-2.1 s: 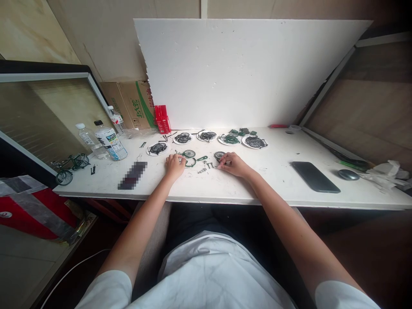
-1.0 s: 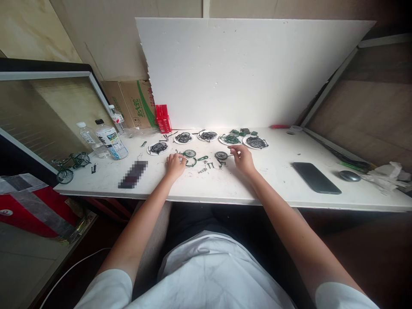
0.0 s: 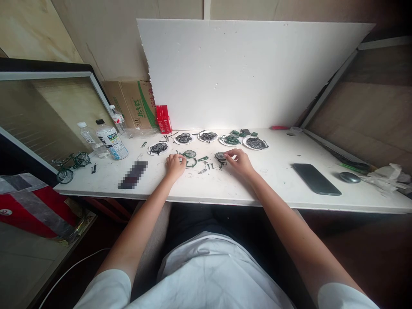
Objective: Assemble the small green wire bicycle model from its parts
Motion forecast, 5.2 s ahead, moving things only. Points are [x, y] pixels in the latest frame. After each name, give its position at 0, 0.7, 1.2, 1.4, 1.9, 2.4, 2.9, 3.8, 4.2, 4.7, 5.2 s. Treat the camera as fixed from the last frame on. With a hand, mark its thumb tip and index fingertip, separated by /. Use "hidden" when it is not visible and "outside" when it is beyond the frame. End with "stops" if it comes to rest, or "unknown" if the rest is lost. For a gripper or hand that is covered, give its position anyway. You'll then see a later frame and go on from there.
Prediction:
small metal screwdriver: [230, 157] [221, 155] hidden hidden hidden hidden hidden hidden hidden hidden hidden
small curved green bicycle part: [193, 164] [195, 162] [208, 164] [203, 161] stops
left hand: [183, 159]/[183, 158] [193, 155]/[195, 156] [211, 160]/[211, 163] [206, 158]/[206, 160] [204, 160]/[203, 162] [205, 160]/[204, 162] stops
right hand: [224, 154]/[224, 156] [216, 157]/[218, 152] [214, 166]/[214, 159] [218, 162]/[220, 165] [222, 169]/[221, 171] stops

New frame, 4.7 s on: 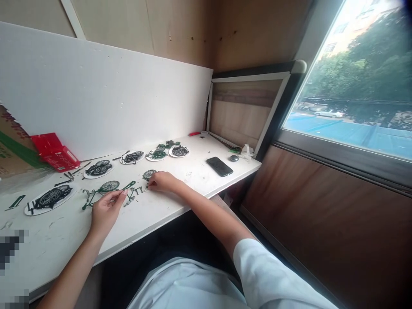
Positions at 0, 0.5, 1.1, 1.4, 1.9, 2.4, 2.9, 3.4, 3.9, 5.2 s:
small curved green bicycle part: [124, 194] [124, 195] [125, 194] [124, 195] [125, 195] [125, 195] [127, 194] [130, 193] [133, 196] [133, 199]
left hand: [128, 193]/[125, 191] [129, 192]/[127, 193] [128, 191]/[129, 193] [128, 191]/[129, 194] [128, 192]/[129, 194] [128, 192]/[130, 194] [129, 192]/[130, 194] [132, 192]/[133, 192] [133, 191]/[136, 194] [132, 193]/[134, 199]

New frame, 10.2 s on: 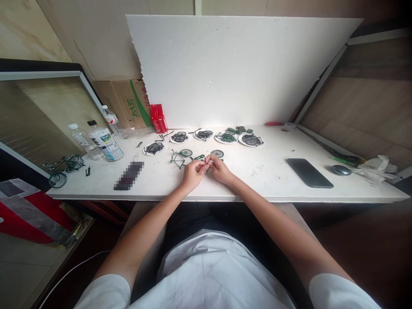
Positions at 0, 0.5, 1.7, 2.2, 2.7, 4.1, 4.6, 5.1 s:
right hand: [206, 161]/[207, 164] [208, 156]/[208, 156] [218, 160]/[218, 160] [217, 152]/[214, 152] [213, 156]/[213, 156] [214, 153]/[215, 160] [214, 152]/[216, 162] [213, 155]/[216, 161]

